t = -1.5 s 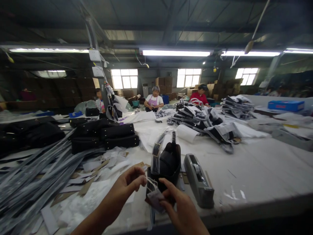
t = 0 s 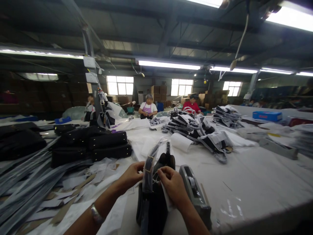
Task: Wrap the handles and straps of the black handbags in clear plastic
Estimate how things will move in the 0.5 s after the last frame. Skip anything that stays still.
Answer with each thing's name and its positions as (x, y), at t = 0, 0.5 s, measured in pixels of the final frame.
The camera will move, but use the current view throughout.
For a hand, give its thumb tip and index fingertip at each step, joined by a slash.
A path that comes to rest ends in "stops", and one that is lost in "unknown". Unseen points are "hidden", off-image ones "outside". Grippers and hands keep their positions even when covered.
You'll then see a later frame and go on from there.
hang tag with white string: (166, 195) (166, 208)
left hand: (153, 173)/(155, 169) (138, 174)/(140, 181)
right hand: (159, 169)/(157, 174) (159, 185)/(158, 182)

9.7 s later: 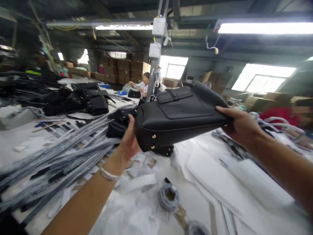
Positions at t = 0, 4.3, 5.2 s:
black handbag with plastic-wrapped handle: (179, 117) (155, 146) (155, 146)
black strap in clear plastic sleeve: hidden (118, 147) outside
left hand: (133, 116)/(150, 117) (116, 147)/(118, 144) outside

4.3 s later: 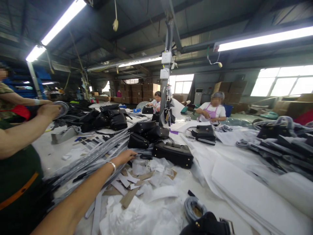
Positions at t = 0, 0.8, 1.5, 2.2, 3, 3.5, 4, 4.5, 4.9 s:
black strap in clear plastic sleeve: (139, 156) outside hidden hidden hidden hidden hidden hidden hidden
left hand: (138, 155)/(139, 153) outside unknown

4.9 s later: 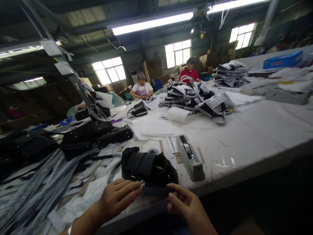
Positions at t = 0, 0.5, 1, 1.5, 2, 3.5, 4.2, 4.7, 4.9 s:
black strap in clear plastic sleeve: (154, 191) (154, 200) (153, 195) (154, 210) (150, 214) (155, 217) (157, 206) (163, 193) (161, 175)
left hand: (135, 193)/(142, 189) (134, 200)/(138, 200) (140, 200)/(147, 187) (140, 214)/(145, 203) (134, 229)/(143, 202) (141, 215)/(143, 226) (153, 221)/(158, 197) (160, 192)/(160, 191) (159, 176)/(157, 178)
right hand: (170, 194)/(167, 185) (171, 204)/(170, 197) (171, 196)/(169, 190) (172, 215)/(170, 206) (171, 220)/(169, 212) (173, 207)/(172, 213) (168, 207)/(168, 203) (171, 191)/(170, 186) (177, 173)/(176, 164)

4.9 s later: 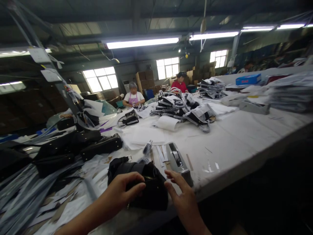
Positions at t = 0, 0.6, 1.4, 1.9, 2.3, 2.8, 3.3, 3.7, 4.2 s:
black handbag with gold clasp: (138, 181) (138, 188) stops
black strap in clear plastic sleeve: (149, 184) (153, 172) (156, 177) (158, 175) (154, 178) (162, 186) (160, 184) (157, 182) (155, 181)
left hand: (147, 185)/(145, 188) (152, 170)/(146, 173) (154, 172)/(151, 175) (160, 184)/(161, 174) (155, 185)/(157, 177) (150, 184)/(151, 177) stops
right hand: (165, 181)/(164, 172) (155, 178)/(155, 171) (154, 180)/(155, 172) (160, 179)/(158, 173) (160, 177)/(159, 181) (183, 194)/(179, 195) (179, 191)/(177, 195) (166, 183)/(164, 184) (171, 187)/(167, 189)

